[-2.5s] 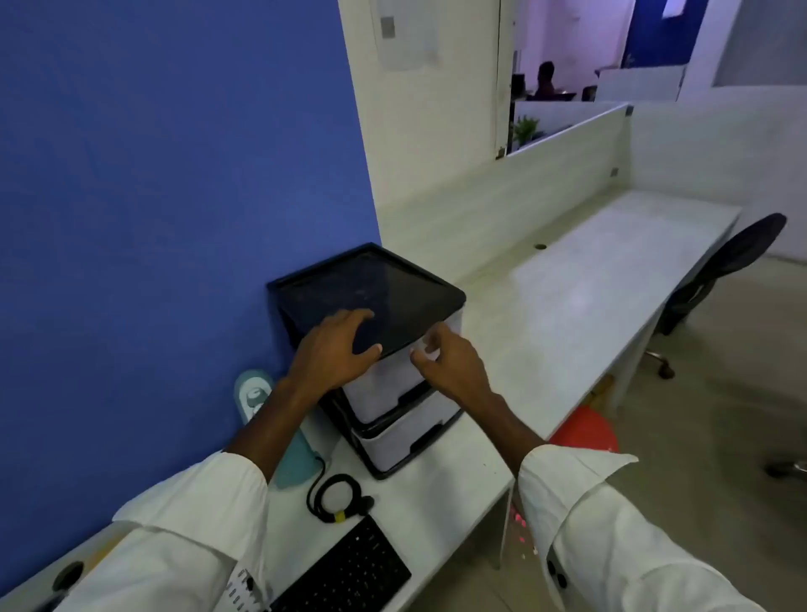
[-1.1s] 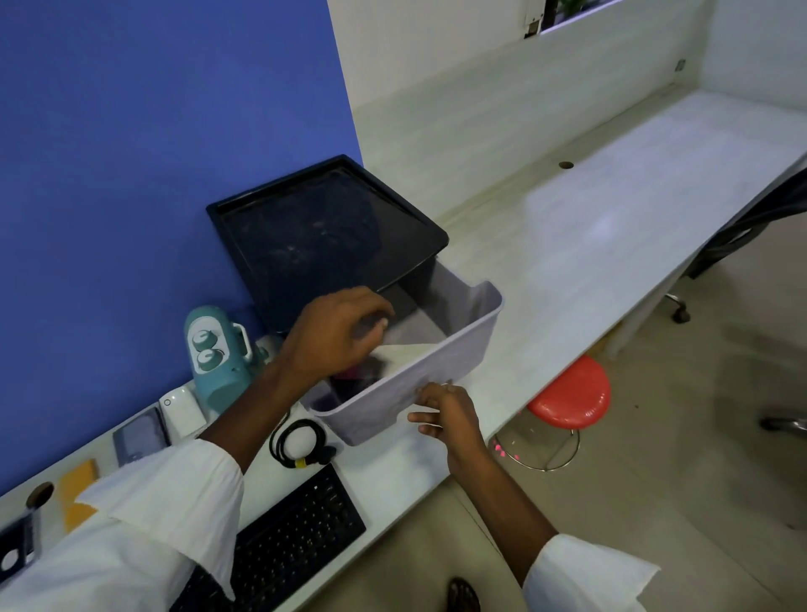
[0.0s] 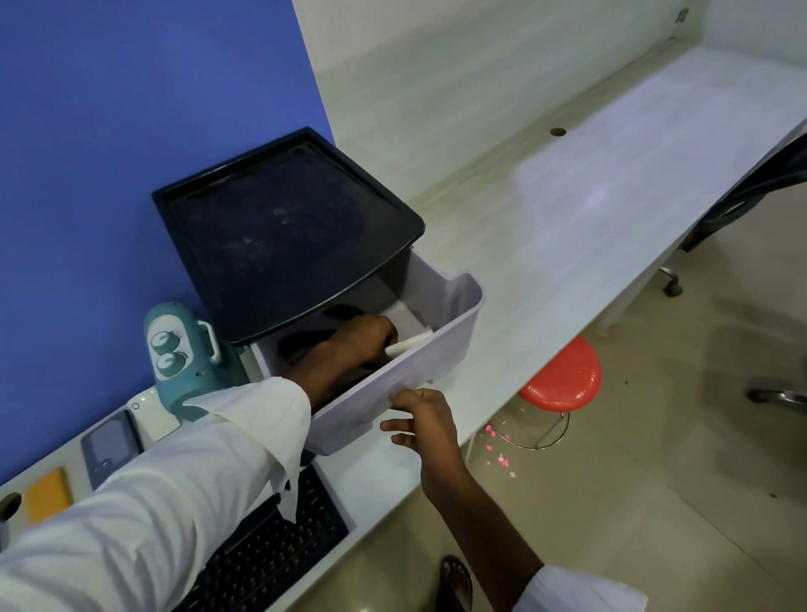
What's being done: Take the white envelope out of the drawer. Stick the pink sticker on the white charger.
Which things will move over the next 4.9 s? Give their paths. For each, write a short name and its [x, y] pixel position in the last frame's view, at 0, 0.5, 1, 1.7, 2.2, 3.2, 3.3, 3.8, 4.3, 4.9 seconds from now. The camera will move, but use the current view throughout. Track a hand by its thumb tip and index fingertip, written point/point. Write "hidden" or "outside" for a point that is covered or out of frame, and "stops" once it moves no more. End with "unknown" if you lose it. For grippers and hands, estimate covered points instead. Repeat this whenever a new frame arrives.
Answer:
gray plastic drawer: [385, 347] [366, 337] [361, 323] [350, 316] [174, 331] stops
white sheet with pink stickers: [406, 344] [274, 297] [184, 322] [190, 404] outside outside outside [76, 596] [58, 594] [47, 584]
left hand: [386, 354]/[385, 352] [304, 301]/[281, 278] [219, 317]/[207, 300] [212, 353]/[206, 324] [0, 494]/outside [57, 585]/[59, 579] [70, 576]/[71, 571] [104, 567]/[106, 553] [99, 561]/[105, 547] [83, 558]/[71, 542]
right hand: [394, 391]/[399, 391] [350, 379]/[377, 365] [319, 367]/[354, 335] [304, 368]/[333, 340] [117, 512]/[125, 493] [81, 563]/[94, 538] [84, 555]/[96, 520] [104, 555]/[106, 539] [86, 546]/[95, 541] [134, 521]/[128, 520]

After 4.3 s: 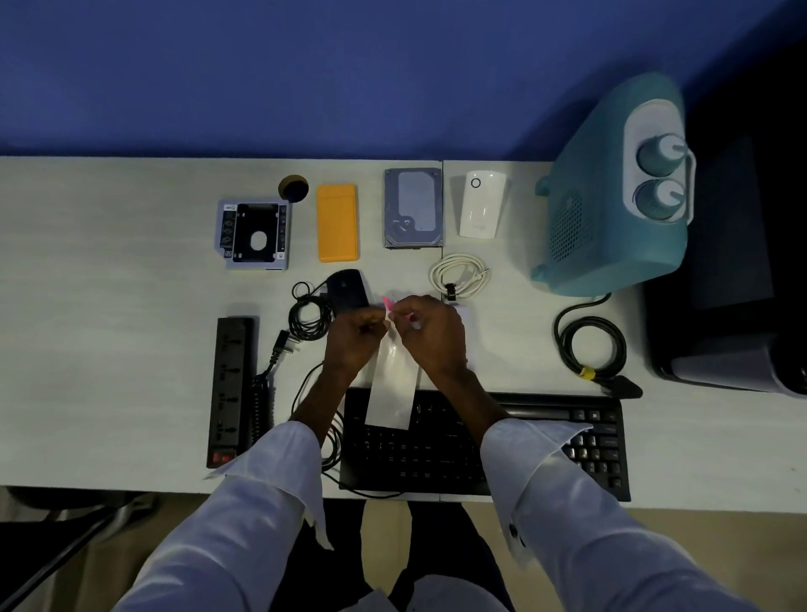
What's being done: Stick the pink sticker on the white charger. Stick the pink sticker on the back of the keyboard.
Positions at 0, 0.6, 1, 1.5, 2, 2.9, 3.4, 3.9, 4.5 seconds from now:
white sheet with pink stickers: [395, 366] [401, 356] [424, 347] [424, 347] [424, 347] [424, 347] [424, 347] [424, 347] [395, 356]
white multi-port USB charger: [467, 322] [467, 322] [462, 338] [457, 323] [452, 334] [447, 335] [471, 313] [473, 326] [474, 326]
small pink sticker: hidden [435, 316] [492, 333] [498, 328] [464, 322] [462, 324] hidden hidden hidden
left hand: [382, 326]/[391, 317] [380, 318]/[374, 293] [493, 343]/[440, 305] [470, 319]/[465, 297] [448, 322]/[468, 315] [443, 324]/[456, 321] [502, 328]/[466, 280] [482, 325]/[450, 290] [386, 343]/[370, 338]
right hand: [390, 311]/[394, 310] [440, 322]/[434, 315] [494, 337]/[495, 328] [500, 331]/[500, 327] [473, 327]/[472, 322] [462, 323]/[486, 343] [507, 325]/[509, 331] [499, 324]/[504, 320] [398, 336]/[401, 310]

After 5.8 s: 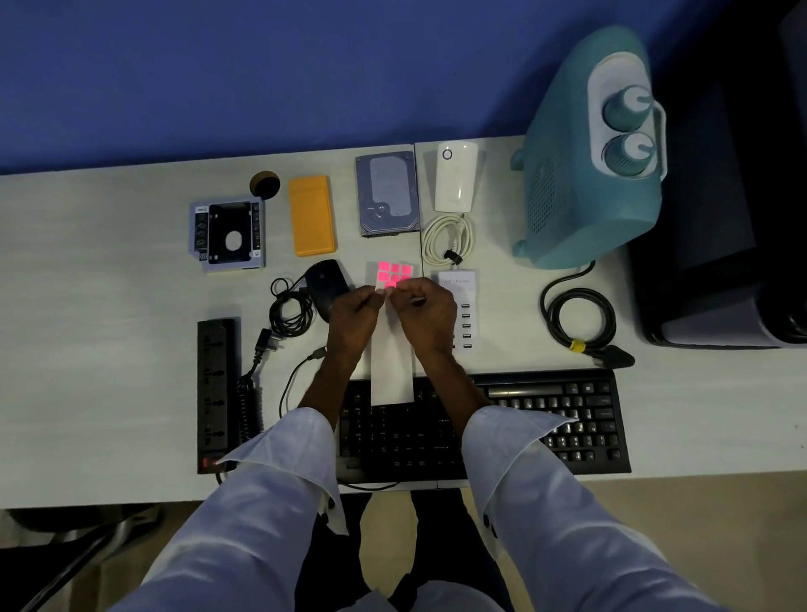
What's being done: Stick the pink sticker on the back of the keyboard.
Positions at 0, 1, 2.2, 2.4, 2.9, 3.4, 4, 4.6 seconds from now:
white sheet with pink stickers: [392, 334] [409, 299] stops
black keyboard: [477, 425] [477, 425] [476, 417] [475, 418] [488, 396] [472, 356] [472, 378] [470, 376]
small pink sticker: [393, 285] [419, 311] [516, 486] [519, 483] [516, 465] [507, 390] [487, 372] [487, 370]
left hand: [382, 293]/[391, 300] [391, 306]/[384, 282] [471, 494]/[480, 394] [459, 492]/[494, 395] [483, 443]/[500, 391] [472, 369]/[485, 340] [462, 380]/[474, 354] [459, 377]/[470, 348]
right hand: [391, 290]/[397, 289] [421, 320]/[426, 321] [522, 490]/[521, 486] [524, 488]/[522, 485] [522, 471]/[517, 465] [515, 397]/[513, 393] [491, 372]/[493, 376] [493, 367]/[517, 381]

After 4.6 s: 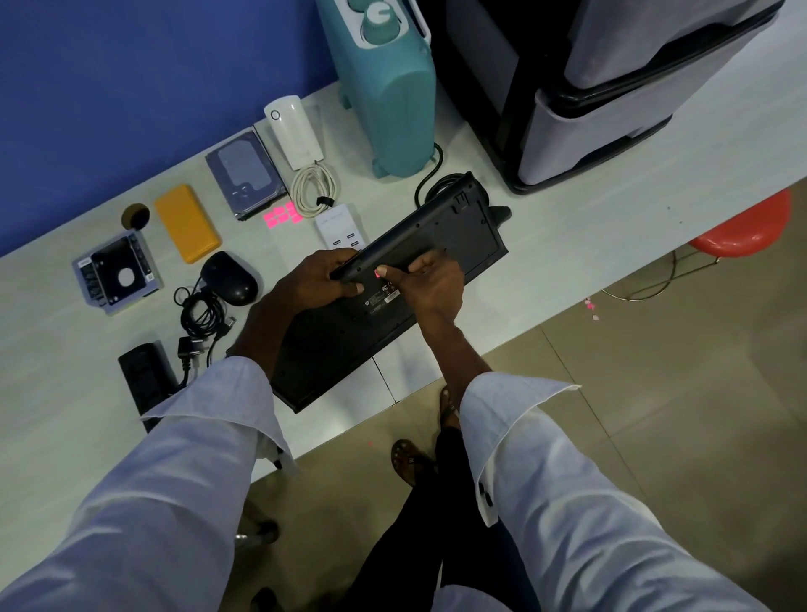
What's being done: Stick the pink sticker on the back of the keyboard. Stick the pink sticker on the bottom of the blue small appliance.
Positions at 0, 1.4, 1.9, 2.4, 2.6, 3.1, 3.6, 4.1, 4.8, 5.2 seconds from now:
white sheet with pink stickers: [295, 240] [295, 240] [295, 240] [295, 240] [295, 240] [295, 240] [295, 240] [299, 257] [278, 279] [293, 291]
black keyboard: [382, 294] [403, 337] stops
left hand: [359, 290]/[362, 264] [407, 393]/[412, 348] [355, 285]/[337, 270] [366, 253]/[333, 242] [367, 256]/[326, 239] [363, 250]/[329, 242] [303, 234]/[261, 230] [308, 245]/[277, 241] [290, 276]/[284, 257] [268, 257]/[267, 250]
right hand: [380, 265]/[411, 271] [464, 328]/[457, 362] [372, 265]/[371, 264] [373, 236]/[364, 243] [363, 234]/[356, 250] [361, 237]/[359, 249] [321, 227]/[322, 228] [310, 242]/[309, 238] [284, 244]/[287, 254] [289, 254]/[289, 247]

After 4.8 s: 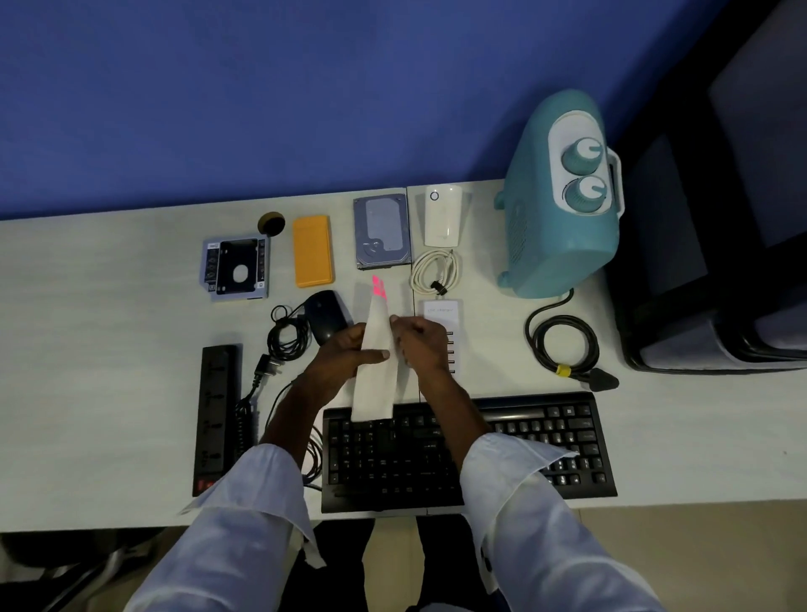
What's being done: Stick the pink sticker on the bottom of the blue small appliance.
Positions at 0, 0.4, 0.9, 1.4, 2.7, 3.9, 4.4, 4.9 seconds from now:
white sheet with pink stickers: [376, 351] [383, 367] [382, 371] [391, 374] [393, 385] stops
teal small heater: [560, 196] [560, 196] [560, 196] [560, 196] [553, 206] [490, 198] [463, 225] [439, 223]
coiled black power cord with yellow tie: [565, 346] [565, 346] [565, 346] [565, 346] [565, 346] [565, 346] [545, 326] [470, 344]
small pink sticker: hidden hidden hidden [399, 321] [568, 305] [555, 245] [584, 224] [552, 199]
left hand: [388, 355]/[389, 332] [375, 325]/[376, 319] [375, 326]/[380, 326] [379, 330]/[377, 327] [657, 187]/[573, 130] [558, 215]/[438, 170] [475, 228]/[433, 208] [402, 248]/[429, 229]
right hand: [393, 319]/[391, 328] [394, 330]/[397, 324] [383, 323]/[390, 323] [404, 327]/[401, 323] [569, 305]/[573, 305] [553, 250]/[556, 247] [584, 229]/[583, 226] [561, 195]/[553, 195]

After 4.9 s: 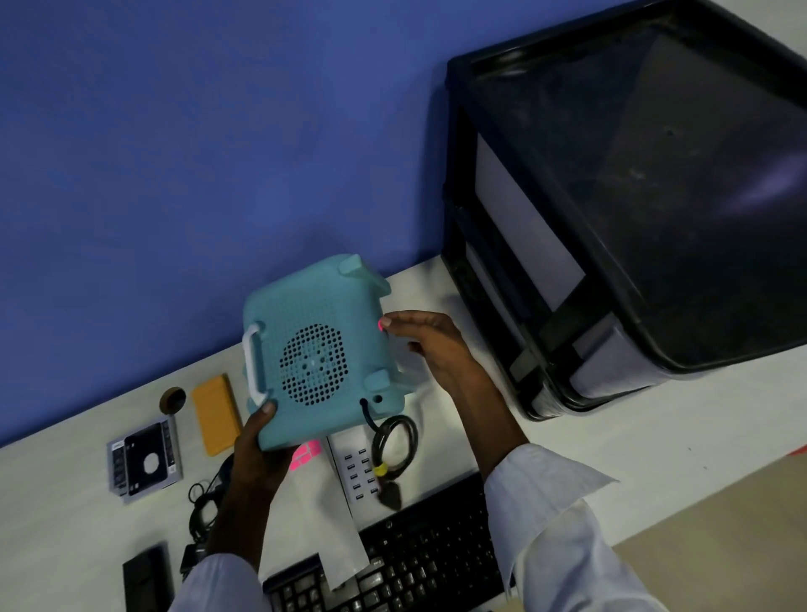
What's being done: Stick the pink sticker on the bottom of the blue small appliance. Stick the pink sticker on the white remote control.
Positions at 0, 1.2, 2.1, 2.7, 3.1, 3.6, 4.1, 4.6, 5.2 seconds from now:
teal small heater: [320, 351] [324, 343] [395, 305] [413, 305] stops
coiled black power cord with yellow tie: [395, 445] [389, 452] [403, 460] [402, 455] [413, 451] [415, 455] [416, 464] stops
left hand: [273, 408]/[292, 382] [285, 384]/[286, 363] [436, 331]/[360, 294] [434, 342]/[374, 312] [327, 461]/[313, 455] [304, 488]/[281, 464] [308, 478]/[286, 449] [296, 473]/[295, 463] [288, 470]/[295, 468]
right hand: [383, 322]/[383, 319] [404, 313]/[400, 318] [443, 349]/[457, 343] [430, 404]/[448, 407] [433, 437]/[433, 429] [402, 450]/[404, 422] [303, 508]/[296, 486] [293, 493]/[302, 471] [294, 465]/[299, 469]

